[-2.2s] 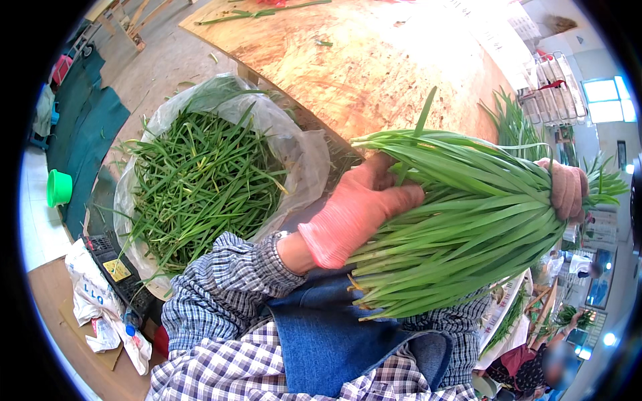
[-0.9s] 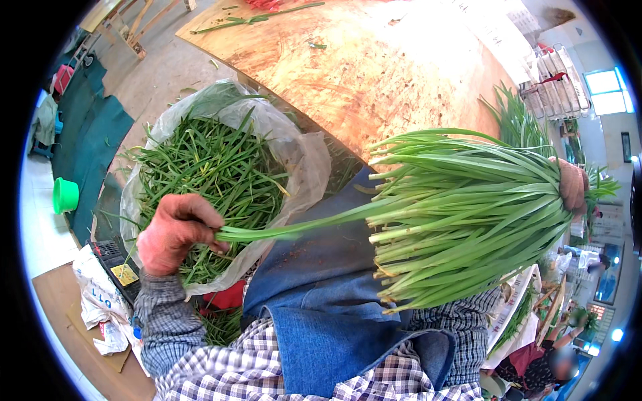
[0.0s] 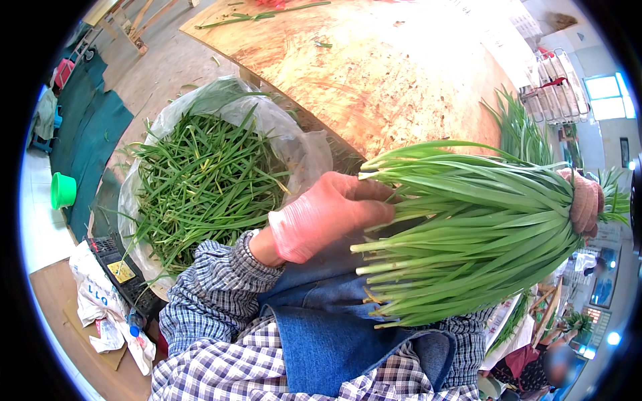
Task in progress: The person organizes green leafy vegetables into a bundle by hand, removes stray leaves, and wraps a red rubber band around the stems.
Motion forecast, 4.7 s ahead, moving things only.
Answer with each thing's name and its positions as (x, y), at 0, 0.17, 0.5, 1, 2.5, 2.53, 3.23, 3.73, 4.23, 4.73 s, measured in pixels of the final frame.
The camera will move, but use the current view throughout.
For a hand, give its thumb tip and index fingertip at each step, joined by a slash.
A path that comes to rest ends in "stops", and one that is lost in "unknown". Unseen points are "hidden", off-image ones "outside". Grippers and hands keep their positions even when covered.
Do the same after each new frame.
bunch of green garlic chives: (481, 229) (482, 227) (487, 230) (479, 230) (410, 163) (417, 160) (431, 146) (429, 134) (436, 130) (429, 131)
left hand: (385, 213)/(393, 202) (378, 204)/(380, 202) (247, 202)/(251, 195) (381, 232)/(382, 212) (294, 206)/(327, 202) (304, 209)/(329, 206) (255, 195)/(255, 160) (321, 194)/(358, 185) (404, 193)/(404, 168) (391, 185)/(402, 179)
right hand: (595, 237)/(594, 218) (595, 238)/(594, 219) (596, 240)/(597, 221) (597, 247)/(598, 227) (511, 120)/(504, 121) (511, 120)/(505, 120) (484, 103)/(484, 106) (473, 98)/(471, 102) stops

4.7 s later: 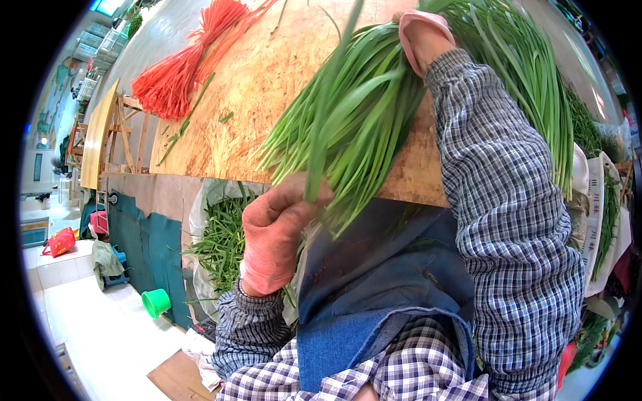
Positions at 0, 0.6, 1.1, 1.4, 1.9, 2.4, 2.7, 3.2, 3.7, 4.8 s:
single chive stalk with pale stem: hidden (282, 246) (232, 243) (239, 255) (212, 187) (280, 127) (470, 52) (573, 117) hidden hidden
long green chive leaf: (326, 110) (202, 197) (151, 247) (158, 252) (166, 260) hidden hidden hidden hidden hidden
left hand: (314, 208)/(324, 195) (213, 288)/(217, 284) (180, 290)/(188, 294) (192, 295)/(206, 293) (221, 299)/(226, 296) (278, 246)/(287, 242) (237, 256)/(236, 241) (244, 254)/(239, 239) (318, 231)/(318, 211) (359, 200)/(356, 193)
right hand: (395, 31)/(398, 35) (402, 36)/(406, 38) outside (240, 297)/(254, 284) (195, 228)/(208, 230) (242, 193)/(254, 198) (444, 52)/(445, 67) (566, 118)/(566, 114) (556, 101)/(558, 98) (409, 161)/(408, 141)

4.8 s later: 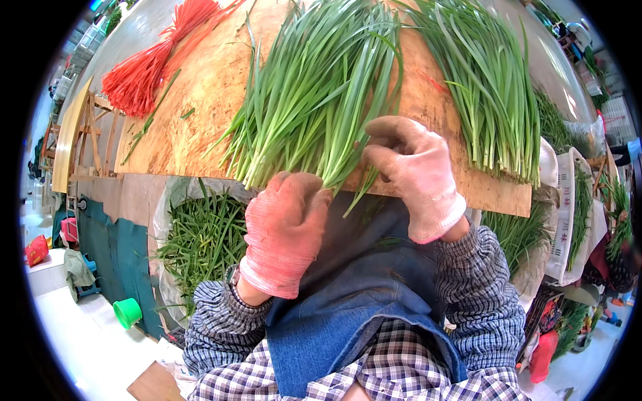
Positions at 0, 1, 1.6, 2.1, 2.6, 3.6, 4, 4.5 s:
bunch of green garlic chives: (316, 92) (316, 92) (316, 92) (321, 101) (325, 102) (326, 89) (322, 80) (320, 90)
left hand: (318, 193)/(315, 185) (324, 195)/(320, 186) (287, 246)/(280, 226) (319, 213)/(328, 196) (283, 217)/(287, 202) (290, 181)/(290, 163) (296, 174)/(289, 172) (258, 255)/(258, 247)
right hand: (369, 152)/(369, 133) (381, 160)/(382, 151) (326, 129)/(325, 118) (355, 162)/(350, 153) (366, 156)/(357, 136) (327, 141)/(315, 137) (306, 136)/(305, 131) (303, 151)/(305, 135)

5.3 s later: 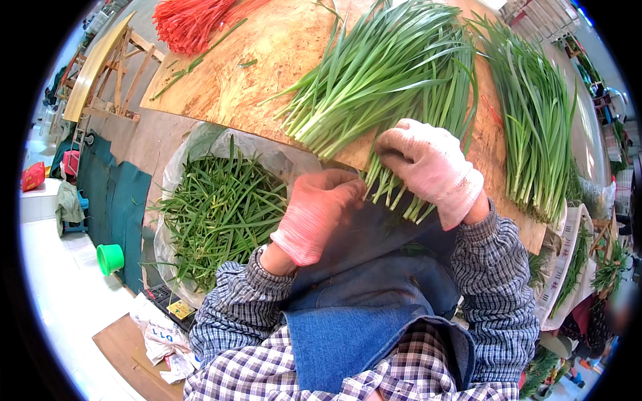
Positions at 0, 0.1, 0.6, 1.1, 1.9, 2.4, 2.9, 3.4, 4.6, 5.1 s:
bunch of green garlic chives: (393, 88) (393, 88) (392, 86) (393, 78) (382, 76) (382, 76) (387, 85) (388, 89) (397, 81) (410, 78)
left hand: (358, 180)/(360, 184) (362, 180)/(364, 187) (291, 215)/(291, 218) (303, 165)/(319, 147) (340, 178)/(347, 149) (330, 151)/(359, 123) (296, 216)/(306, 201) (266, 223)/(273, 203) (349, 165)/(370, 144) (337, 124)/(339, 96)
right hand: (387, 157)/(383, 148) (390, 158)/(386, 149) (389, 158)/(384, 146) (371, 134)/(365, 121) (386, 109)/(381, 86) (393, 127)/(373, 87) (400, 140)/(379, 121) (409, 136)/(393, 118) (409, 149)/(399, 129) (404, 150)/(382, 125)

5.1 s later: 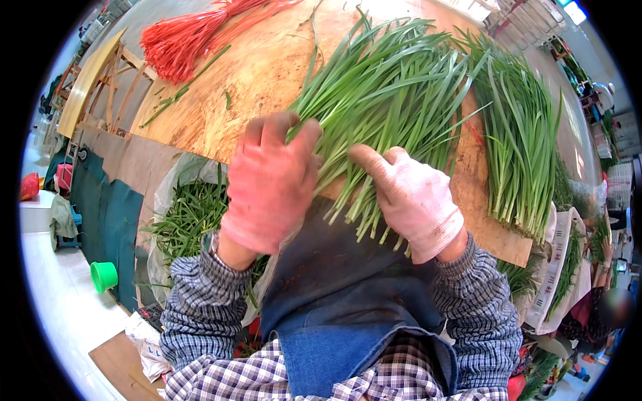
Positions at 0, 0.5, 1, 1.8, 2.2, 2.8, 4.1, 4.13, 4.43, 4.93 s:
bunch of green garlic chives: (386, 108) (375, 113) (379, 96) (368, 119) (374, 107) (376, 116) (373, 123) (371, 123) (376, 110) (366, 117)
left hand: (316, 158)/(316, 131) (296, 136)/(290, 117) (323, 141)/(315, 138) (196, 257)/(197, 247) (357, 199)/(374, 179) (287, 279)/(290, 273) (318, 202)/(313, 195) (319, 203)/(314, 195) (327, 229)/(322, 206) (289, 198)/(294, 181)
right hand: (383, 179)/(360, 155) (391, 188)/(374, 170) (369, 162)/(349, 142) (387, 141)/(372, 112) (387, 162)/(377, 143) (395, 171)/(379, 159) (393, 179)/(374, 164) (392, 175)/(373, 159) (370, 187)/(334, 174) (357, 181)/(325, 165)

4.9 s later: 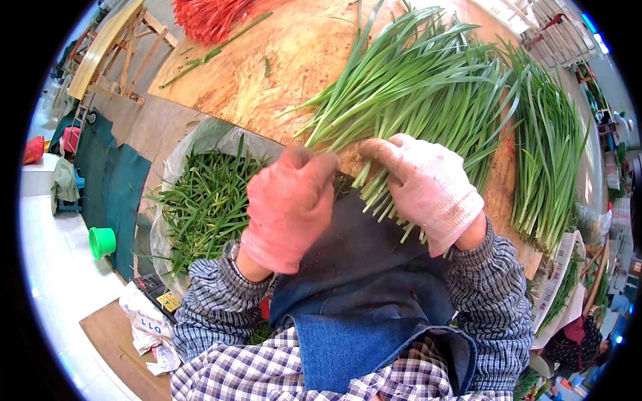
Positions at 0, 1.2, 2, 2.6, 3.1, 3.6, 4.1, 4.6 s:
bunch of green garlic chives: (421, 108) (428, 112) (433, 118) (427, 109) (428, 122) stops
left hand: (328, 178)/(336, 161) (322, 160)/(320, 151) (329, 145)/(325, 148) (322, 141)/(316, 140) (234, 255)/(233, 252) (301, 179)/(297, 166) (297, 176)/(298, 178) (227, 223)/(223, 206)
right hand: (401, 171)/(371, 150) (415, 182)/(395, 168) (413, 179)/(395, 162) (376, 149)/(369, 134) (458, 183)/(457, 162) (491, 208)/(490, 192) (485, 222)/(481, 210) (480, 255)/(474, 248)

